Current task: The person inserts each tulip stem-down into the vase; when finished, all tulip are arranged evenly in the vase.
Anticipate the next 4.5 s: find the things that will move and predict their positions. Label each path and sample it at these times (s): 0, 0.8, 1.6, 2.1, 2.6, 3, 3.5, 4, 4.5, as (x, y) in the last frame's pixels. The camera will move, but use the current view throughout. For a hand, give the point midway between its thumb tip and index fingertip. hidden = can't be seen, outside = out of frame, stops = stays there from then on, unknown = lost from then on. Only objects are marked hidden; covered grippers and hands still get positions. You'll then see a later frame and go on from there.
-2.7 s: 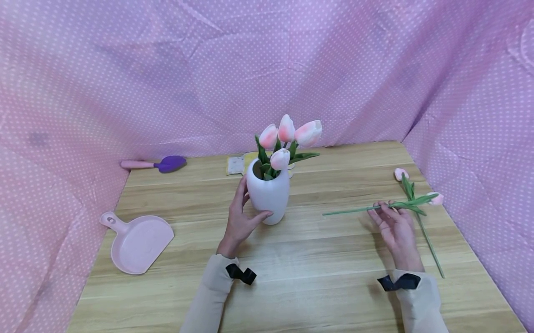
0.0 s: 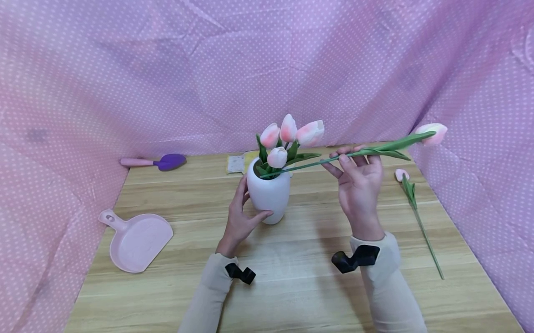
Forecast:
pale pink and white tulip: (380, 150) (384, 151) (364, 161) (365, 160) (351, 155) (334, 150) (308, 147) (306, 148) (303, 146)
right hand: (348, 152) (337, 156) (310, 168) (327, 165) (312, 165) (299, 165) (288, 168) stops

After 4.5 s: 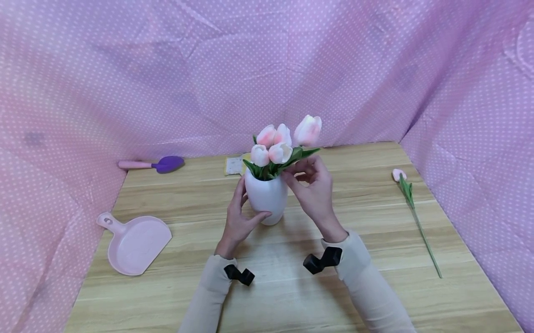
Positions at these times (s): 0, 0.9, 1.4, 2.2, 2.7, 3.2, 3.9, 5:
right hand: (288, 169) (312, 174) (350, 171) (413, 177) (422, 190) (420, 205) (417, 215) (409, 217)

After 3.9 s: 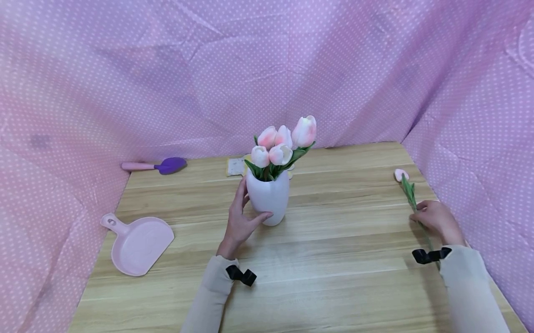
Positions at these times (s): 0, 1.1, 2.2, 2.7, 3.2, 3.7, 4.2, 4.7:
pink tulip: (415, 209) (413, 208) (407, 208) (399, 208) (397, 205) (397, 205) (397, 205) (402, 201)
right hand: (419, 215) (412, 217) (407, 212) (398, 211) (395, 208) (388, 207) (388, 206) (391, 203)

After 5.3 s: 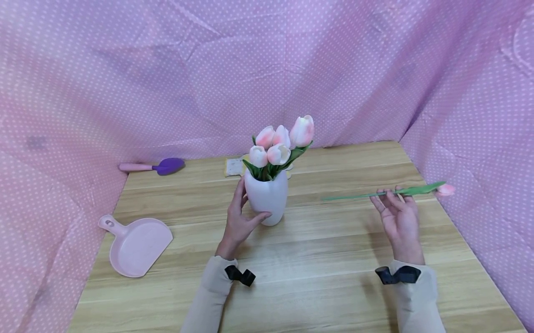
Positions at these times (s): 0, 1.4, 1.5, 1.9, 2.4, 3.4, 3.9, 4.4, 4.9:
pink tulip: (404, 192) (384, 158) (382, 157) (374, 152) (373, 148) (355, 156) (341, 156) (338, 153) (336, 155)
right hand: (394, 192) (364, 160) (362, 158) (352, 154) (343, 151) (311, 162) (296, 164) (308, 159) (314, 158)

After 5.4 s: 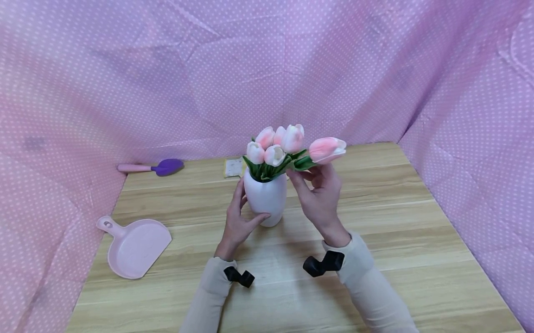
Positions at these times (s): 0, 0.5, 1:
pink tulip: (312, 158) (292, 160) (286, 160)
right hand: (292, 163) (280, 170) (280, 175)

